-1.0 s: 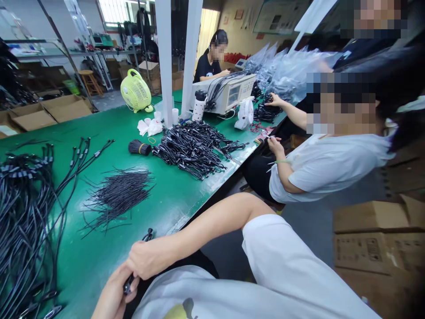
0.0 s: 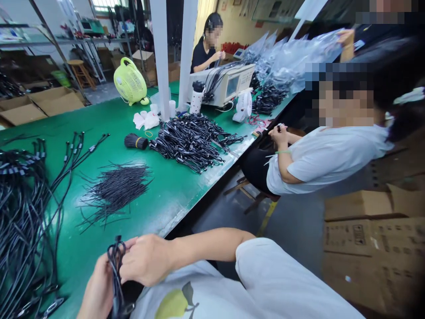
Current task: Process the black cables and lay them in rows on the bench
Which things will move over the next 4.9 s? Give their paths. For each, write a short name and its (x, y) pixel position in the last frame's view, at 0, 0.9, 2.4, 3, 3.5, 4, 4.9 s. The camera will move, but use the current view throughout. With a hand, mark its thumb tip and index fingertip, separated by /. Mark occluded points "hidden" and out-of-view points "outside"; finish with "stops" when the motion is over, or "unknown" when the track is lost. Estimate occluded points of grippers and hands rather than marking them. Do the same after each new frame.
black cable: (118, 279) (134, 239) hidden hidden hidden hidden hidden
black cable: hidden hidden hidden hidden (34, 235) (18, 240) outside
left hand: (119, 248)/(139, 259) (132, 245)/(136, 233) (102, 260)/(109, 253) (59, 254)/(54, 251) (42, 250)/(51, 249) (6, 289)/(26, 275) unknown
right hand: (124, 273)/(133, 269) (135, 241)/(147, 252) (185, 129)/(190, 122) (143, 236)/(138, 240) (104, 231)/(91, 227) (54, 252)/(29, 253) (13, 154)/(33, 152)

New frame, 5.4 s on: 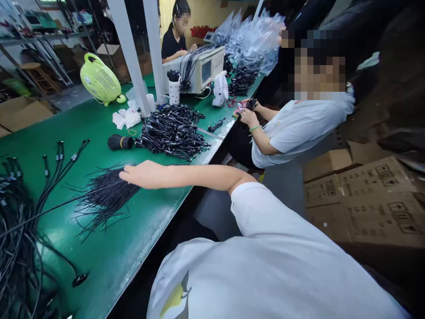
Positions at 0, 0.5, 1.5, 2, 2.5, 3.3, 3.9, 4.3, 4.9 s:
black cable: (40, 214) (69, 199) (52, 261) (122, 247) (128, 245) (142, 252) (137, 239) (141, 244) (143, 227)
right hand: (127, 179)/(125, 178) (154, 209)/(154, 204) (149, 208)/(147, 207) (126, 239)/(127, 230) (123, 238)/(123, 234) (130, 229)/(119, 220) (138, 219)/(139, 224) (130, 230)/(127, 237) (133, 203)/(130, 218)

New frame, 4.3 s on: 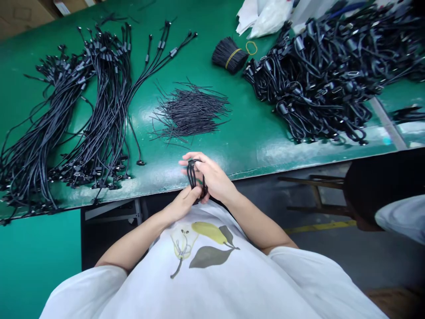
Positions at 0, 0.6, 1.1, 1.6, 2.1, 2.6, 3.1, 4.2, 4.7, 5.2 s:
black cable: (196, 180) (210, 171) (202, 201) (201, 193) (178, 170) (191, 159) (192, 182) (179, 177) (190, 173) (188, 179)
left hand: (201, 186)/(203, 197) (206, 182)/(205, 192) (205, 204)/(194, 213) (204, 197)/(195, 206) (181, 173)/(182, 181) (196, 169)/(195, 165) (195, 193)/(184, 196) (179, 173)/(183, 174) (188, 181)/(194, 195) (182, 186)/(198, 173)
right hand: (195, 162)/(188, 165) (222, 141)/(204, 153) (207, 200)/(213, 198) (203, 201)/(210, 196) (221, 112)/(217, 115) (196, 176)/(199, 176) (182, 207)/(185, 195) (184, 165)/(185, 172) (188, 169)/(189, 175) (184, 187)/(187, 191)

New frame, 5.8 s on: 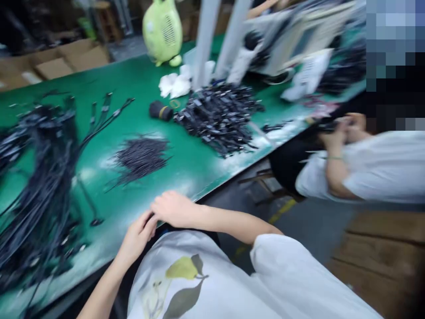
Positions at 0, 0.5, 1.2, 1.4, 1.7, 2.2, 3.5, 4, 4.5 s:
black cable: (152, 216) (166, 219) hidden hidden hidden hidden hidden hidden hidden
black cable: hidden hidden hidden hidden hidden (43, 190) outside (106, 208) (86, 200)
left hand: (161, 216)/(161, 219) (167, 223)/(168, 215) (112, 222)/(118, 215) (65, 208)/(62, 201) (56, 199)/(54, 198) (20, 224)/(47, 214) unknown
right hand: (156, 217)/(156, 212) (167, 220)/(169, 214) (227, 114)/(224, 101) (196, 147)/(187, 145) (159, 170)/(158, 172) (59, 176)/(58, 173) (36, 62)/(54, 55) (140, 171)/(149, 166) (177, 167)/(183, 171)

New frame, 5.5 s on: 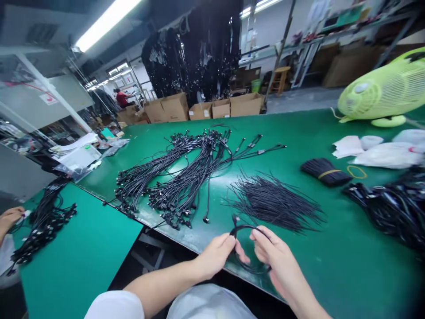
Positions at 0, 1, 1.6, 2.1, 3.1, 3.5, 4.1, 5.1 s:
black cable: (249, 245) (259, 269) (264, 278) (271, 274) (254, 272) (248, 243) (262, 247) (266, 261)
left hand: (236, 236)/(241, 253) (268, 296)/(272, 292) (263, 272)/(272, 300) (269, 279)/(264, 292) (253, 273)/(245, 281) (250, 247)/(248, 256) (264, 251)/(262, 253) (270, 266)/(266, 266)
right hand: (253, 230)/(254, 240) (257, 240)/(256, 239) (281, 233)/(265, 244) (299, 241)/(289, 251) (263, 265)/(264, 261) (290, 221)/(284, 218) (302, 231)/(294, 229) (260, 268)/(262, 266)

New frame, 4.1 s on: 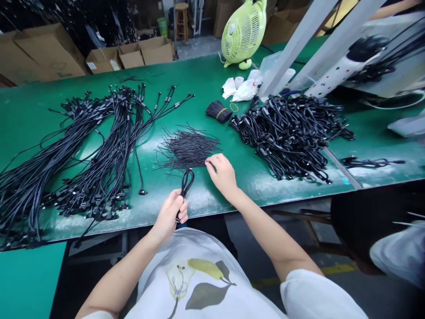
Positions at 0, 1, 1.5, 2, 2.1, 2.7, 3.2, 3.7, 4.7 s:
black cable: (184, 192) (190, 200) (184, 183) (186, 195) (187, 187) (188, 198) (183, 190) (186, 206) (184, 207)
left hand: (185, 195)/(186, 196) (192, 202)/(191, 203) (184, 188)/(186, 179) (187, 206)/(192, 209) (195, 208)/(197, 208) (183, 185)/(195, 193) (189, 194)/(189, 183) (182, 187)/(188, 196) (183, 192)/(187, 190)
right hand: (208, 163)/(204, 164) (186, 209)/(188, 206) (182, 189)/(182, 188) (188, 189)/(189, 194) (190, 187)/(191, 191) (190, 192)/(191, 200) (191, 193)/(192, 199) (189, 210)/(194, 199) (181, 213)/(186, 205)

